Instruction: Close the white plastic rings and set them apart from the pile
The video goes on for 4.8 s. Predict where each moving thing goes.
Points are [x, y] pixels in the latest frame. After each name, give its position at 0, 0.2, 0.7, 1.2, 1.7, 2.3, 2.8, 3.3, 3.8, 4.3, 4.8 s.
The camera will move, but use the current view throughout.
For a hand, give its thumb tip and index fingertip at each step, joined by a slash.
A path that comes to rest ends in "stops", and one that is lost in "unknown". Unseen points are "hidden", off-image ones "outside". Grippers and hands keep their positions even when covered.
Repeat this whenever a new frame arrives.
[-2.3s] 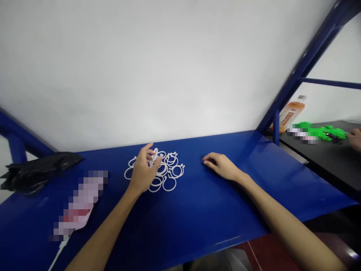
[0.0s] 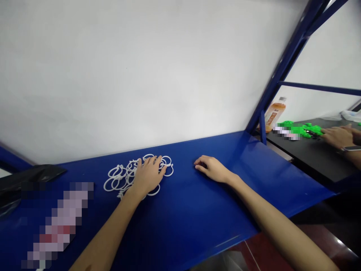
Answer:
white plastic ring: [169, 170] [169, 170] [169, 170] [169, 170] [179, 175] [190, 172] [188, 172] [189, 180] [193, 170] [203, 158] [203, 159]
white plastic ring: hidden hidden hidden hidden hidden hidden hidden hidden [169, 168] [177, 175] [182, 178]
left hand: [165, 165]/[162, 156] [165, 166]/[166, 156] [164, 164]/[166, 163] [165, 166]/[168, 160] [177, 168]/[181, 166] [183, 173]/[186, 170] [183, 170]/[181, 172] [182, 171]/[183, 170] [181, 171]/[175, 165] [181, 175]/[180, 174] [185, 179]/[186, 175]
right hand: [197, 166]/[194, 165] [197, 166]/[194, 165] [197, 166]/[195, 165] [196, 167]/[194, 166] [190, 174]/[188, 166] [189, 166]/[187, 165] [190, 167]/[186, 164] [187, 174]/[187, 177] [194, 164]/[188, 166] [201, 159]/[199, 156] [194, 166]/[192, 163]

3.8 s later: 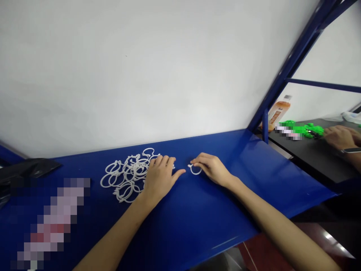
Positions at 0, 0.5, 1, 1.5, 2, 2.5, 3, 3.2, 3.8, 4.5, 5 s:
white plastic ring: [196, 169] [205, 156] [206, 158] stops
white plastic ring: [170, 166] [179, 174] [184, 177] [185, 179] [187, 176] [187, 174] [193, 169] [193, 169] [192, 178] [208, 155] [201, 158]
left hand: [183, 169]/[176, 162] [183, 174]/[181, 172] [186, 178]/[187, 173] [188, 180]/[189, 174] [189, 182]/[192, 169] [190, 178]/[186, 168] [193, 177]/[189, 173] [190, 173]/[186, 171] [183, 170]/[185, 169] [159, 159]/[158, 157] [159, 158]/[159, 159]
right hand: [196, 163]/[190, 165] [203, 157]/[200, 155] [196, 164]/[194, 161] [189, 183]/[191, 178] [194, 171]/[193, 171] [193, 168]/[192, 167] [194, 166]/[193, 168] [194, 166]/[191, 166] [191, 174]/[189, 176] [209, 150]/[204, 149] [207, 150]/[206, 150]

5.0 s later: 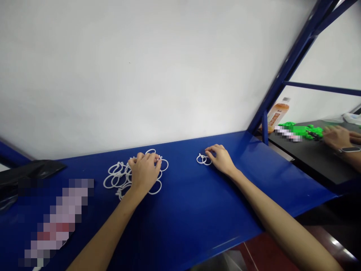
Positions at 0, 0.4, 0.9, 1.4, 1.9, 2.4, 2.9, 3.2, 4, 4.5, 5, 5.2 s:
white plastic ring: [163, 165] [187, 174] [191, 184] [205, 152] [202, 155] [199, 154] stops
white plastic ring: hidden hidden [157, 161] [161, 161] [183, 171] [182, 175] [193, 175] [187, 168] [191, 179] [193, 180] [191, 181] [196, 167]
left hand: [160, 159]/[160, 160] [185, 172]/[183, 166] [183, 174]/[184, 176] [174, 166]/[167, 162] [184, 176]/[186, 171] [185, 176]/[186, 175] [187, 174]/[185, 175] [182, 167]/[179, 171] [186, 173]/[183, 178] [189, 177]/[185, 178] [186, 175]/[182, 176] [183, 171]/[179, 168]
right hand: [207, 152]/[206, 152] [190, 172]/[185, 167] [191, 177]/[185, 182] [208, 149]/[205, 148] [205, 151]/[204, 154] [204, 152]/[202, 150] [192, 172]/[186, 169] [188, 181]/[185, 172] [191, 174]/[186, 177] [191, 174]/[186, 178] [191, 177]/[185, 181] [197, 163]/[189, 162]

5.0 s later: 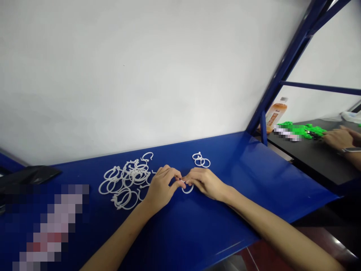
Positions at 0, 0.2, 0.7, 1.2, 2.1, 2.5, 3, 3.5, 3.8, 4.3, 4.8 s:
white plastic ring: [187, 187] [192, 172] [207, 157] [207, 158] [207, 158] [207, 158] [207, 158] hidden hidden hidden hidden
white plastic ring: hidden hidden [154, 178] [154, 178] [175, 180] [181, 192] [180, 187] [203, 156] stops
white plastic ring: hidden hidden [156, 196] [156, 196] [156, 196] hidden hidden hidden [169, 182] [168, 183] [177, 184]
left hand: [183, 178]/[179, 180] [181, 174]/[177, 172] [152, 173]/[155, 169] [149, 175]/[153, 168] [172, 179]/[170, 178] [179, 186]/[175, 188] [178, 183]/[173, 184] [171, 183]/[170, 181] [171, 185]/[173, 185] [169, 190]/[167, 177] [174, 190]/[175, 179]
right hand: [188, 181]/[182, 185] [194, 166]/[187, 165] [209, 153]/[206, 155] [211, 150]/[207, 151] [182, 181]/[179, 171] [181, 185]/[176, 186] [182, 184]/[177, 183] [206, 153]/[204, 153] [205, 152]/[204, 154] [204, 151]/[206, 145] [179, 182]/[177, 175]

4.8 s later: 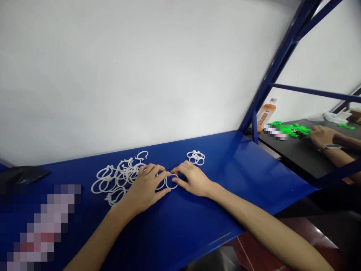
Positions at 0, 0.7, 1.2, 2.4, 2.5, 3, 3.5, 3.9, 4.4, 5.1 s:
white plastic ring: [172, 181] [174, 183] [176, 181] [178, 178] [183, 167] [198, 153] stops
white plastic ring: [159, 183] [159, 183] hidden hidden hidden [161, 183] [166, 184] [171, 179] [175, 177] [175, 187]
left hand: [168, 187]/[170, 176] [164, 176]/[172, 178] [165, 177]/[172, 179] [168, 176]/[173, 173] [163, 175]/[168, 170] [160, 176]/[161, 175] [164, 176]/[166, 175] [170, 175]/[169, 174] [172, 175]/[171, 176] [171, 176]/[171, 181]
right hand: [174, 179]/[172, 173] [175, 178]/[173, 178] [175, 178]/[172, 175] [178, 173]/[175, 173] [185, 162]/[183, 163] [199, 148]/[198, 151] [201, 146]/[200, 146] [176, 180]/[174, 174] [177, 177]/[172, 172] [177, 183]/[173, 184]

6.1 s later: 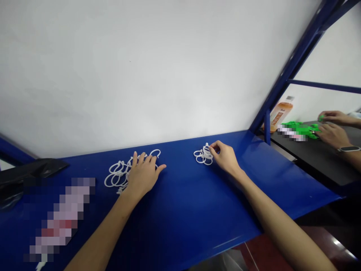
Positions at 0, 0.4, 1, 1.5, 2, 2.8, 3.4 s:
white plastic ring: [208, 151] [203, 149] [200, 149] stops
white plastic ring: hidden [177, 167] [180, 168] [183, 172] [181, 166] [185, 184] [183, 184]
left hand: [165, 166]/[157, 159] [174, 172]/[173, 169] [173, 170]/[177, 164] [176, 172]/[179, 169] [174, 172]/[179, 169] [176, 177]/[180, 180] [176, 176]/[177, 178]
right hand: [211, 148]/[211, 149] [205, 147]/[204, 146] [194, 151]/[194, 150] [181, 182]/[179, 166] [183, 173]/[181, 173] [184, 175]/[182, 180] [183, 176]/[181, 180]

